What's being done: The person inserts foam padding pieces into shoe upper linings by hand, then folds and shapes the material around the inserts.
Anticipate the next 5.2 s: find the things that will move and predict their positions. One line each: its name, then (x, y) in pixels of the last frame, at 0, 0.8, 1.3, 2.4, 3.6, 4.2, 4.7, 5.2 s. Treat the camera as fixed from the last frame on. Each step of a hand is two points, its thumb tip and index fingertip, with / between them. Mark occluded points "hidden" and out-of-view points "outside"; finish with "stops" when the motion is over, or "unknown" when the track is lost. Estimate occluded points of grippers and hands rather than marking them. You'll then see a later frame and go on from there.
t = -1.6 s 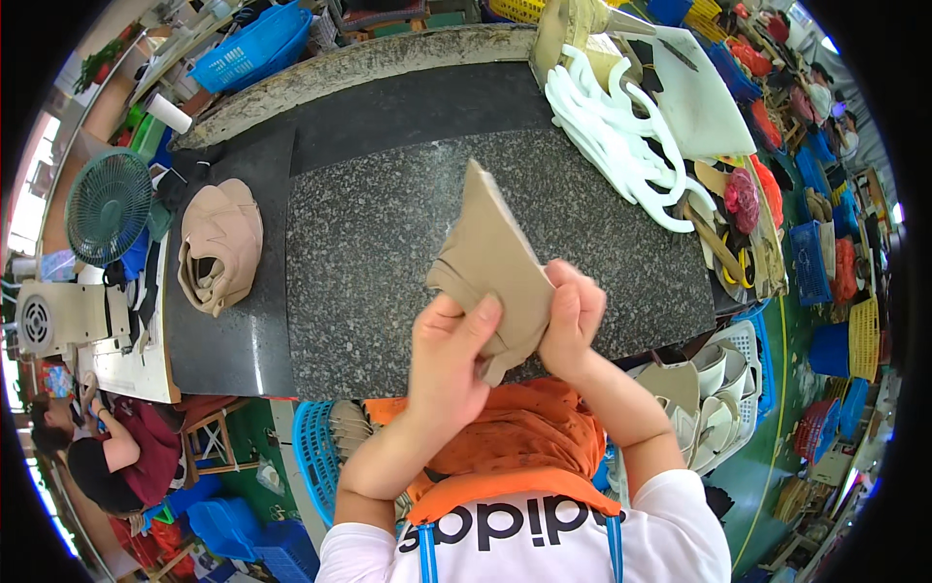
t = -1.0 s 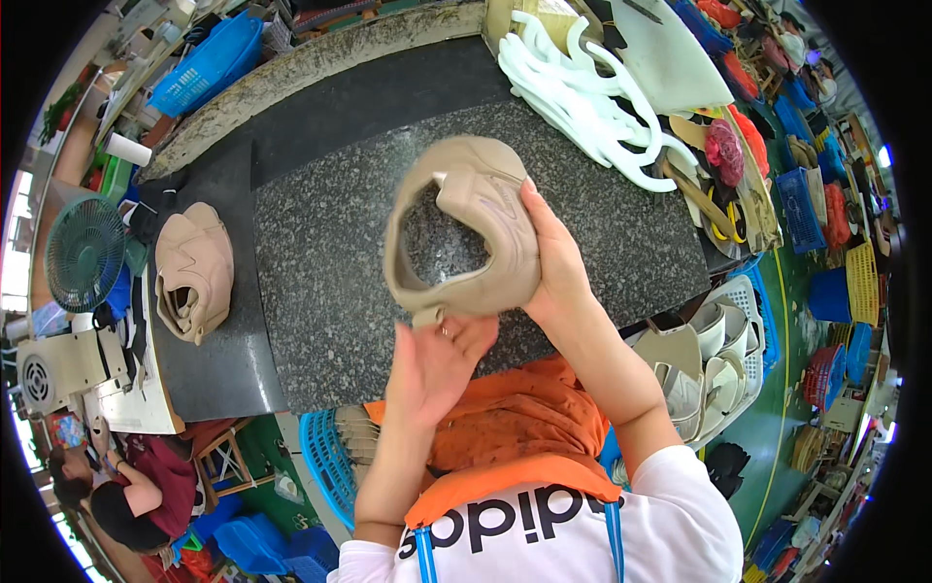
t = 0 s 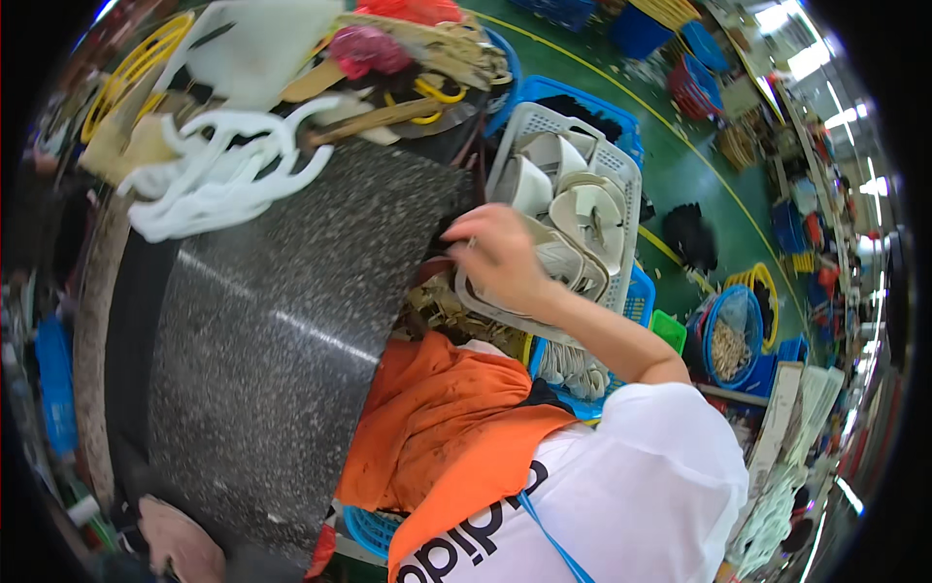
beige shoe upper: (182, 544) (177, 551) (172, 552) (172, 552) (172, 552) (173, 554) (174, 563) (174, 563)
white plastic basket of shoe uppers: (561, 219) (604, 198) (418, 29) (77, 328) (90, 420) stops
beige shoe upper with white lining: hidden hidden hidden (42, 396) (262, 442) (312, 405) (324, 414) (332, 413)
curved white foam padding strip: hidden hidden hidden hidden (278, 79) (224, 74) (242, 459) (268, 459)
left hand: outside/(145, 578) (141, 489)/(129, 487) (412, 482)/(277, 401) (76, 448)/(47, 435) (157, 443)/(159, 416) (212, 568)/(195, 562) (247, 442)/(238, 431) (258, 449)/(250, 424)
right hand: (457, 254)/(455, 238) (673, 253)/(671, 262) (663, 95)/(622, 72) (142, 403)/(157, 405) (317, 98)/(327, 67) (276, 79)/(267, 65) (242, 441)/(238, 436) (259, 441)/(259, 424)

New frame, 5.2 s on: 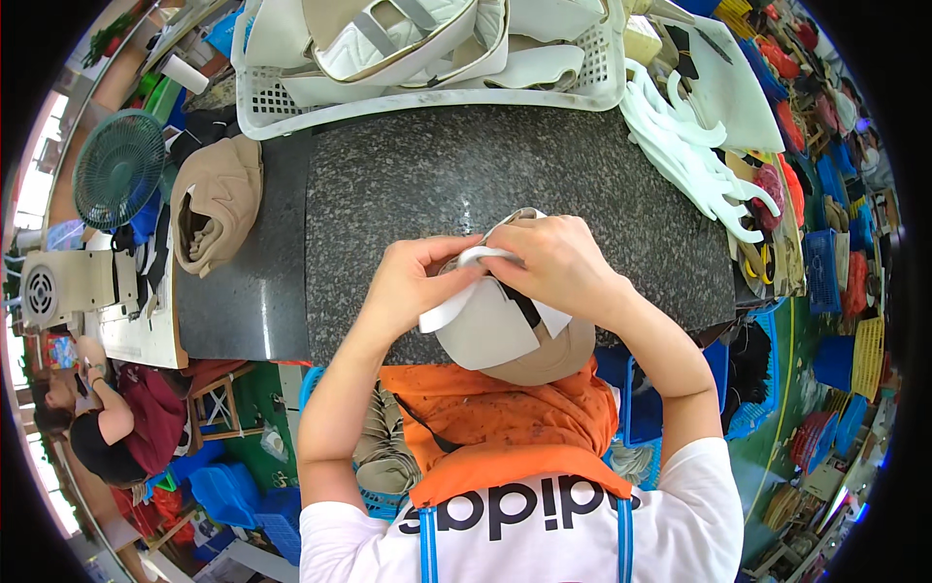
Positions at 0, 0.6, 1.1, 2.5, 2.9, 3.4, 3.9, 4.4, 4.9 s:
beige shoe upper with white lining: (517, 313) (516, 299) (511, 300) (522, 289) (504, 305) (474, 272) (459, 273) (450, 276) (419, 280)
curved white foam padding strip: (463, 277) (465, 292) (456, 284) (467, 271) (482, 230) (494, 228) (460, 219) (426, 217) (383, 208)
left hand: (471, 262)/(483, 243) (475, 234)/(457, 226) (467, 245)/(494, 198) (471, 238)/(472, 215) (473, 213)/(464, 173) (490, 260)/(486, 246) (448, 236)/(450, 216) (421, 227)/(417, 193) (394, 212)/(396, 211)
right hand: (493, 263)/(504, 255) (494, 219)/(497, 221) (506, 224)/(517, 223) (502, 226)/(494, 204) (492, 230)/(478, 170) (513, 213)/(501, 198) (487, 208)/(488, 201) (455, 212)/(446, 204) (425, 227)/(434, 220)

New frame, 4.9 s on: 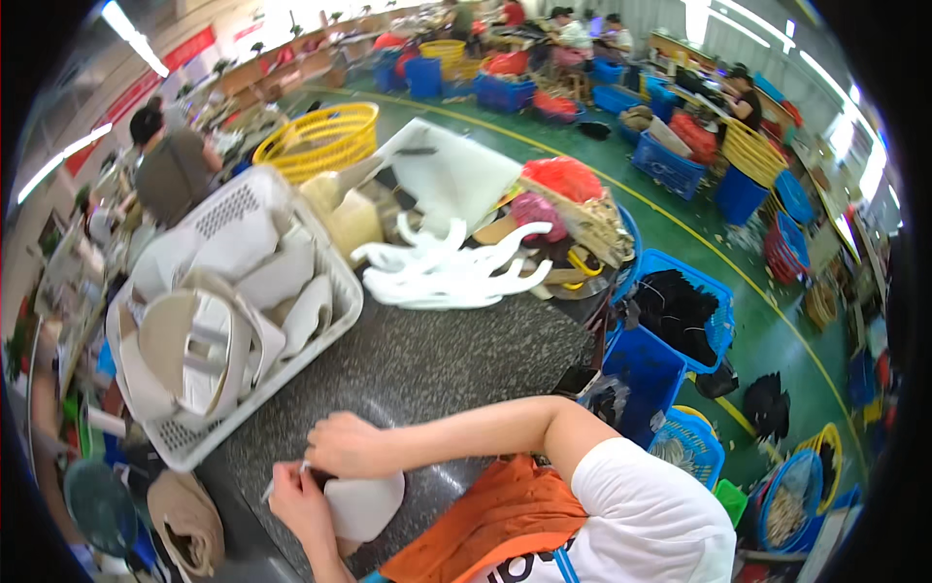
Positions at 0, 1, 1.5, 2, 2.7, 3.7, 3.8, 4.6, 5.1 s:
beige shoe upper with white lining: (354, 503) (302, 443) (286, 485) (328, 491) (324, 439) (288, 455) (294, 449) (291, 450) (235, 456)
left hand: (301, 472)/(301, 471) (336, 470)/(323, 469) (319, 528)/(279, 492) (325, 476)/(322, 462) (337, 475)/(307, 459) (302, 454)/(255, 438) (298, 453)/(252, 436) (252, 479)/(217, 471) (244, 508)/(211, 502)
right hand: (326, 470)/(329, 461) (333, 438)/(331, 417) (300, 517)/(275, 496) (307, 467)/(317, 460) (341, 391)/(344, 406) (361, 466)/(325, 411) (363, 469)/(331, 427) (348, 473)/(324, 399) (362, 459)/(335, 425)

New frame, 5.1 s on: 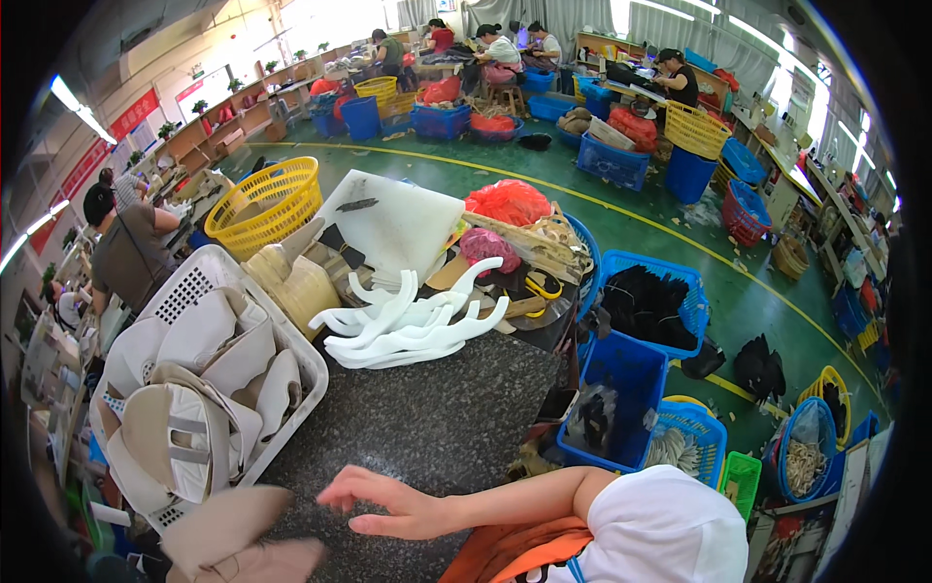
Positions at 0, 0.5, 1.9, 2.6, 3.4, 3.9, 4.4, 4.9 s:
beige shoe upper with white lining: (240, 542) (326, 515) (352, 529) (263, 451) (237, 506) (241, 512) (279, 495) (355, 520)
left hand: outside (362, 543)/(321, 533) (380, 551)/(357, 537) outside/(225, 500) (285, 578)/(247, 490) (339, 554)/(300, 500) (377, 530)/(339, 503) (386, 538)/(352, 518)
right hand: (355, 532)/(322, 504) (337, 503)/(319, 462) (341, 484)/(347, 481) (391, 453)/(376, 407) (432, 570)/(358, 495) (426, 559)/(346, 515) (403, 488)/(372, 391) (324, 503)/(334, 478)

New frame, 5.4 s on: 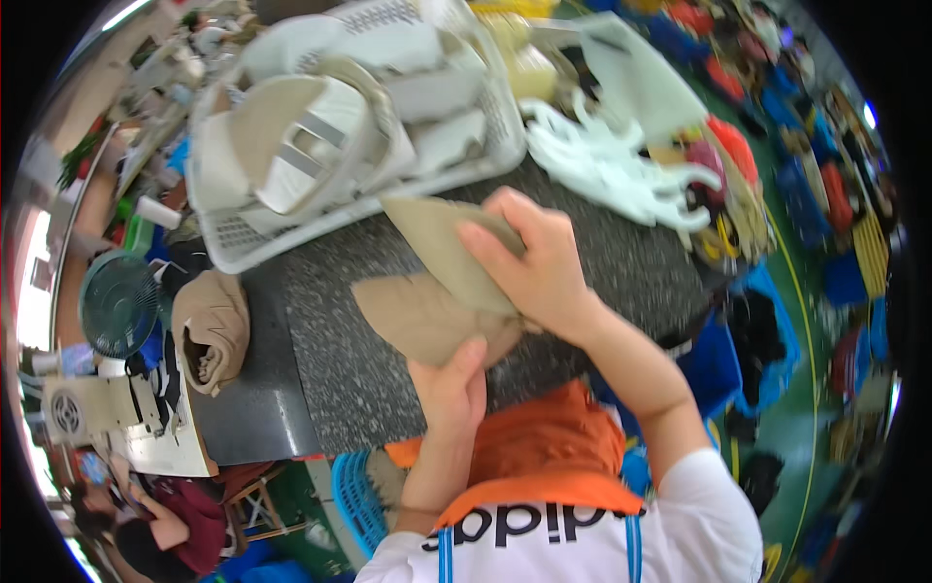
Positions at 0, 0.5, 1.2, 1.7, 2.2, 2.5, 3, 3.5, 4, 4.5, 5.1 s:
beige shoe upper with white lining: (444, 284) (421, 306) (407, 305) (400, 316) (404, 299) (391, 311) (386, 318) (389, 295) (376, 340) (383, 332) (394, 311)
left hand: (472, 342)/(428, 290) (447, 359)/(430, 288) (437, 367)/(419, 298) (423, 371)/(417, 302) (361, 339)/(398, 285) (388, 355)/(395, 311) (367, 370)/(375, 315) (385, 349)/(394, 301) (350, 367)/(368, 314) (358, 362)/(362, 307) (394, 338)/(384, 292)
right hand: (465, 234)/(480, 233) (424, 239)/(448, 246) (386, 230)/(401, 221) (453, 356)/(447, 312) (498, 328)/(462, 301) (433, 325)/(409, 304) (421, 284)/(413, 282) (457, 263)/(448, 226) (447, 352)/(438, 321) (457, 353)/(450, 327) (446, 330)/(459, 311)

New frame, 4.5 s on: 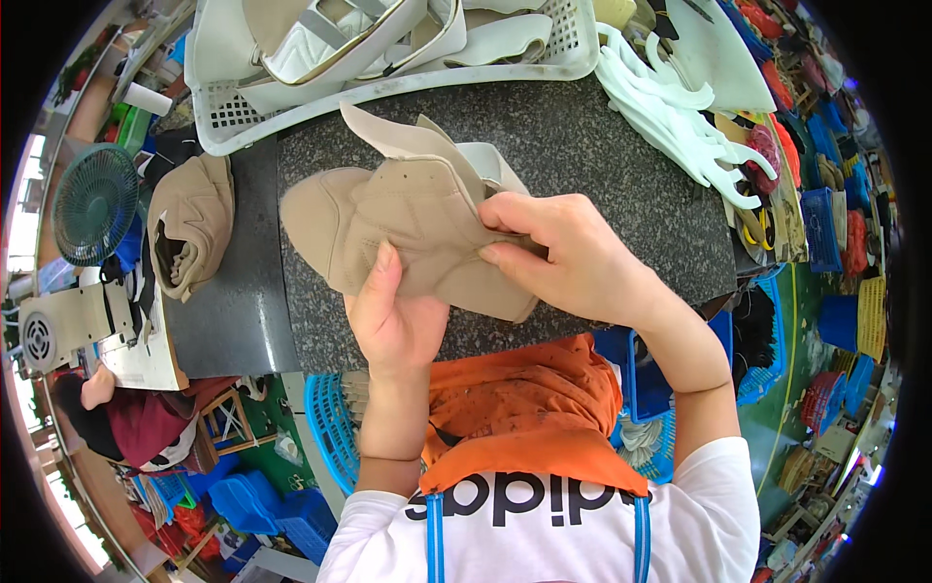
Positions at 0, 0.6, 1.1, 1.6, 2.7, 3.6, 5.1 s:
beige shoe upper with white lining: (408, 219) (426, 195) (422, 214) (435, 211) (451, 236) (447, 234) (437, 213)
left hand: (369, 251)/(384, 185) (420, 229)/(414, 173) (460, 239)/(433, 178) (467, 263)/(454, 209) (401, 265)/(402, 251) (406, 289)/(409, 249) (426, 327)/(427, 273)
right hand: (495, 261)/(491, 229) (488, 230)/(508, 210) (500, 232)/(520, 218) (494, 234)/(496, 211) (454, 271)/(449, 241) (438, 244)/(426, 234) (465, 298)/(472, 277)

